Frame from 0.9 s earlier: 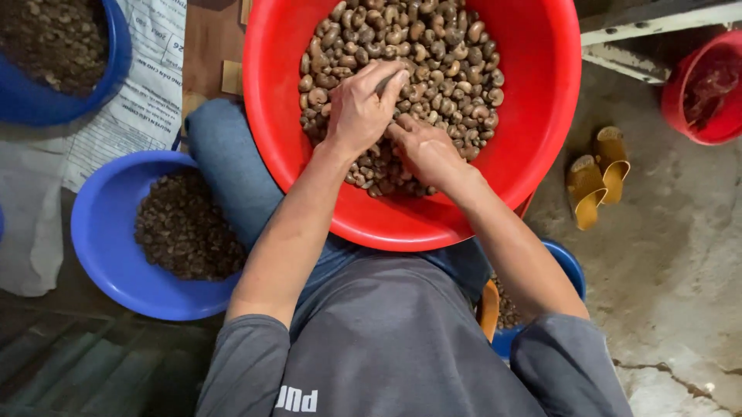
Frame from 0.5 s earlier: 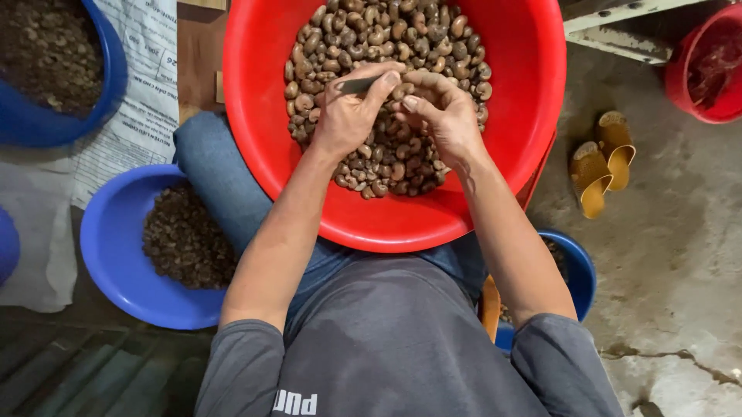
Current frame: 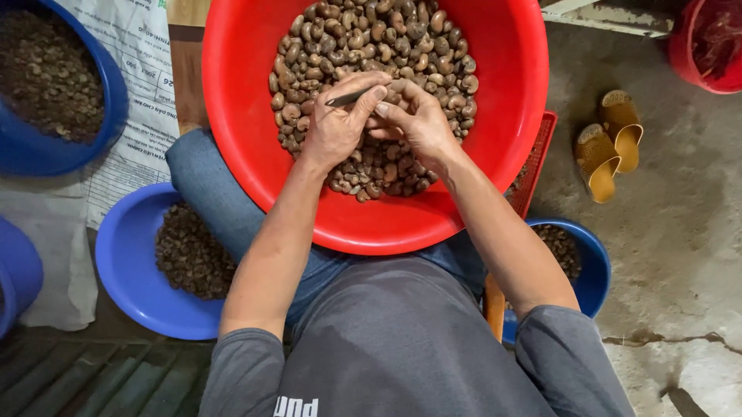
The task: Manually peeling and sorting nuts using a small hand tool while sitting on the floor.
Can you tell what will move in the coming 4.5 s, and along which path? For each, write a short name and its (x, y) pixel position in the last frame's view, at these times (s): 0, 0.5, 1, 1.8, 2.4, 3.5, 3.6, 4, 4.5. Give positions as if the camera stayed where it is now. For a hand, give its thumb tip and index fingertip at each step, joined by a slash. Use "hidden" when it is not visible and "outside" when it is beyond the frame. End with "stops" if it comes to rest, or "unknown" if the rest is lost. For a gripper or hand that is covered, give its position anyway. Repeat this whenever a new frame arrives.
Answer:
right hand: (381, 105)/(380, 90) (399, 90)/(380, 73) (390, 96)/(384, 66) (385, 102)/(380, 71) (382, 107)/(383, 73) (384, 107)/(389, 71) (383, 107)/(391, 72) (386, 109)/(389, 82) (395, 100)/(389, 79)

